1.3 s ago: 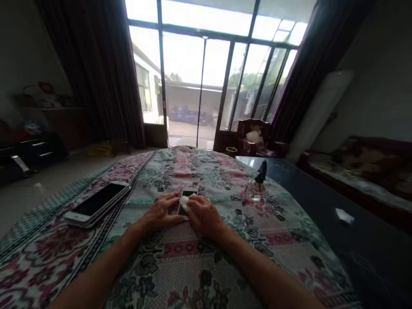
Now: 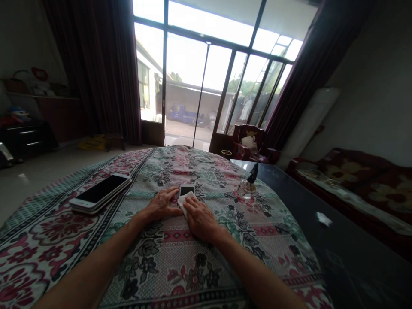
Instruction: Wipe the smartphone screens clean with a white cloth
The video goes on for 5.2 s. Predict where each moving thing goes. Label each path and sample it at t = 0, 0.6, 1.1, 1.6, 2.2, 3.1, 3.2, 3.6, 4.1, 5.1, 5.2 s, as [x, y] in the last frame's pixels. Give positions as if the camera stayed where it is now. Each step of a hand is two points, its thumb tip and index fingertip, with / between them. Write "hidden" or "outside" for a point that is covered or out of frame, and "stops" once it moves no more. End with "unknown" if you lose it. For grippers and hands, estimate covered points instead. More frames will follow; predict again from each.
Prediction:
small white smartphone: [187, 193] [184, 200] [182, 202] [182, 202] [182, 202] [183, 200] [183, 201] [187, 192] [184, 200] stops
white cloth: [185, 201] [182, 184] [181, 195] [182, 190] [181, 189] [181, 186] [181, 186] [182, 201] [183, 188] stops
right hand: [187, 213]/[181, 204] [184, 189]/[181, 184] [184, 206]/[181, 196] [184, 200]/[180, 192] [183, 199]/[180, 191] [184, 192]/[181, 185] [184, 194]/[181, 187] [186, 211]/[179, 203] [186, 194]/[180, 187] [185, 197]/[179, 194] [186, 194]/[181, 189]

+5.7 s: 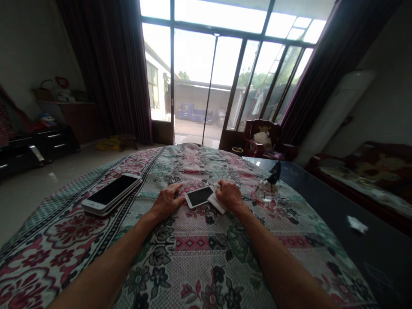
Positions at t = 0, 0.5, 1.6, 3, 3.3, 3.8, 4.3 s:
small white smartphone: [200, 197] [192, 197] [207, 190] [197, 197] [208, 190] [195, 198] [198, 196]
white cloth: [216, 203] [199, 205] [188, 197] [207, 191] [189, 198] [200, 190] [209, 187]
left hand: [184, 196]/[185, 184] [191, 208]/[191, 194] stops
right hand: [220, 189]/[216, 186] [198, 195]/[194, 193] [192, 202]/[187, 204] [210, 195]/[206, 198] [196, 203]/[190, 206] [205, 195]/[199, 195] [211, 191]/[207, 190]

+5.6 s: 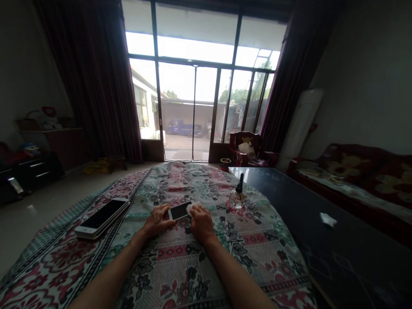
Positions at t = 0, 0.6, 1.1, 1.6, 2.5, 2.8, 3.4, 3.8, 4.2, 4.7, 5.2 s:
small white smartphone: [180, 210] [177, 212] [175, 213] [190, 207] [180, 209] [190, 206] [180, 210] [175, 211] [177, 211] [182, 212] [181, 218]
white cloth: [189, 209] [183, 208] [181, 209] [171, 209] [188, 203] [174, 209] [188, 204] [174, 207] [182, 205] [196, 220] [190, 214]
left hand: [174, 222]/[174, 209] [174, 221]/[173, 210] [172, 222]/[170, 213] [170, 220]/[169, 209] [170, 217]/[170, 209] [170, 218]/[172, 210] [170, 218]/[171, 209] [170, 218]/[170, 210] [170, 217]/[170, 211] [168, 212]/[169, 209] [178, 233]/[175, 205]
right hand: [193, 217]/[188, 212] [185, 211]/[180, 208] [182, 220]/[176, 213] [174, 216]/[169, 212] [190, 209]/[186, 203] [178, 216]/[172, 210] [190, 207]/[185, 204] [177, 214]/[172, 208] [184, 210]/[179, 207] [193, 204]/[191, 205] [190, 199]/[187, 196]

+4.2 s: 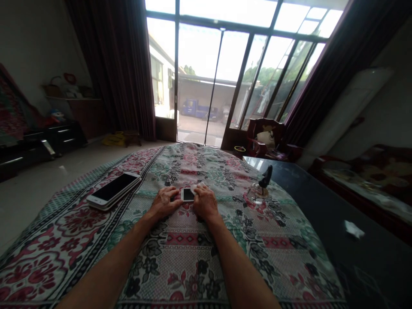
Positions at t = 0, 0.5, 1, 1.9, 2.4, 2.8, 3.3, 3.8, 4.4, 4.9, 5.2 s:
small white smartphone: [189, 195] [195, 198] [193, 204] [191, 202] [190, 196] [187, 204] [192, 196] [188, 208] [187, 194] [191, 196] [188, 208]
white cloth: [194, 190] [209, 209] [203, 201] [200, 204] [188, 200] [184, 189] [193, 206] [187, 193] [189, 198] [193, 208] [188, 194]
left hand: [181, 201]/[181, 193] [180, 195]/[180, 192] [188, 219]/[187, 189] stops
right hand: [197, 196]/[192, 191] [208, 192]/[204, 191] [205, 185]/[201, 182] [200, 212]/[193, 206] [189, 210]/[183, 206] [185, 194]/[180, 191] [194, 218]/[185, 213] [190, 202]/[182, 201] [191, 209]/[183, 205] [195, 218]/[186, 214] [189, 203]/[181, 203]

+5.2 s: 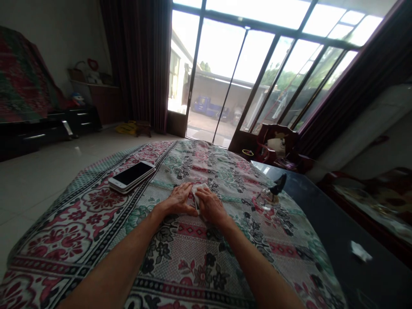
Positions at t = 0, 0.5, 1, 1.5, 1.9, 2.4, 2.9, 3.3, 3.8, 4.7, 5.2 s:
small white smartphone: [197, 203] [197, 201] [202, 193] [198, 201] [198, 200] [207, 201] [209, 200] [206, 199] [202, 193] [199, 189] [202, 191]
white cloth: [199, 190] [200, 190] [203, 204] [196, 185] [197, 185] [209, 187] [219, 187] [217, 188] [210, 195] [214, 196] [212, 202]
left hand: [196, 214]/[194, 185] [197, 213]/[193, 185] [197, 213]/[194, 186] [197, 213]/[194, 185] [197, 214]/[194, 185] [196, 212]/[198, 195] [206, 213]/[205, 193] [200, 208]/[205, 192] [199, 202]/[202, 184] [190, 199]/[199, 181] [189, 204]/[199, 184]
right hand: [200, 198]/[192, 197] [199, 198]/[192, 193] [205, 214]/[196, 208] [199, 190]/[192, 189] [200, 188]/[195, 185] [213, 189]/[210, 186] [221, 187]/[218, 185] [219, 189]/[216, 185] [213, 188]/[209, 182] [215, 179]/[212, 178] [213, 180]/[211, 182]

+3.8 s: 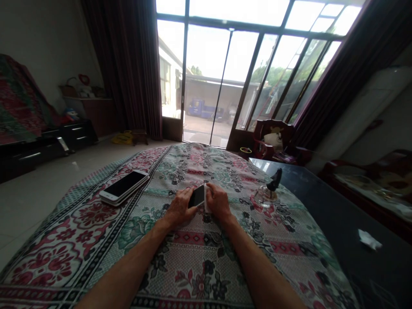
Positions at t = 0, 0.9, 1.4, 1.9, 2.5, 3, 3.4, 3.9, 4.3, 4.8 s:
small white smartphone: [198, 197] [193, 193] [196, 195] [194, 194] [193, 196] [192, 190] [230, 190] [234, 194] [238, 195] [238, 195]
white cloth: [207, 198] [209, 199] [207, 205] [207, 206] [214, 210] [188, 260] stops
left hand: [196, 206]/[197, 187] [184, 204]/[193, 184] [183, 210]/[193, 188] [185, 207]/[191, 184] [191, 204]/[190, 184] [192, 197]/[187, 180] [233, 203]/[229, 192] [234, 205]/[237, 199] [234, 205]/[241, 200] [166, 184]/[170, 173]
right hand: [209, 190]/[205, 184] [208, 182]/[205, 181] [206, 183]/[205, 185] [205, 185]/[205, 185] [211, 188]/[211, 193] [198, 192]/[198, 198] [230, 193]/[231, 199] [228, 203]/[238, 192] [232, 203]/[243, 191] [213, 203]/[209, 188]

